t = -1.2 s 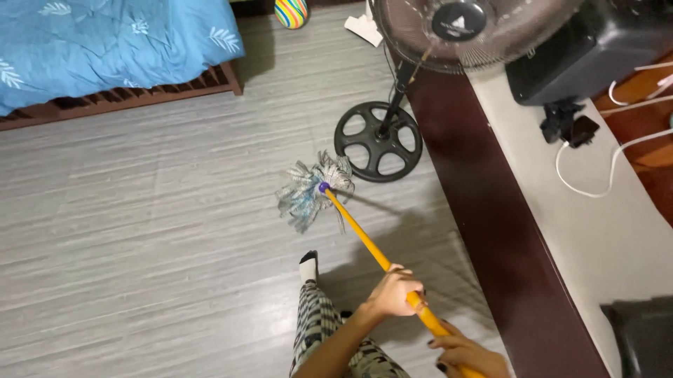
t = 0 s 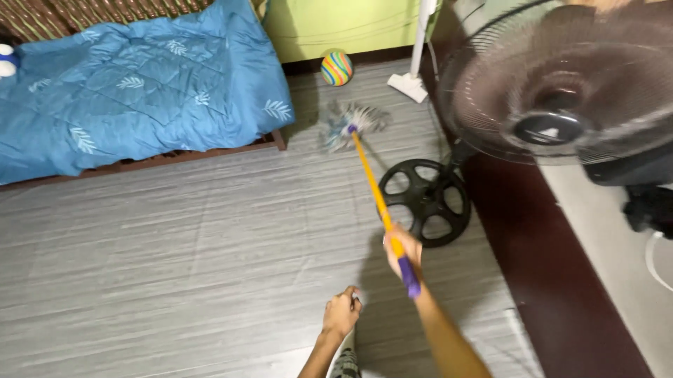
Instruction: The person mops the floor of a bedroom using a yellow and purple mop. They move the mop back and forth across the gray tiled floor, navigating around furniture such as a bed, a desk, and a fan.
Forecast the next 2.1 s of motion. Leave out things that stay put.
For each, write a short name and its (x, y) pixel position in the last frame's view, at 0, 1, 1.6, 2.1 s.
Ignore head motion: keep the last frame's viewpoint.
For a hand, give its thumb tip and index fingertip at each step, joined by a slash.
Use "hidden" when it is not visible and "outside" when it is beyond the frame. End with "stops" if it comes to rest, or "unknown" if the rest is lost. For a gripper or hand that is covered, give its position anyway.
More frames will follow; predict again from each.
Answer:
yellow and purple string mop: (373, 187) outside (247, 255) outside
left hand: (356, 301)/(360, 293) outside outside outside
right hand: (386, 237)/(387, 233) outside (277, 280)/(276, 275) outside

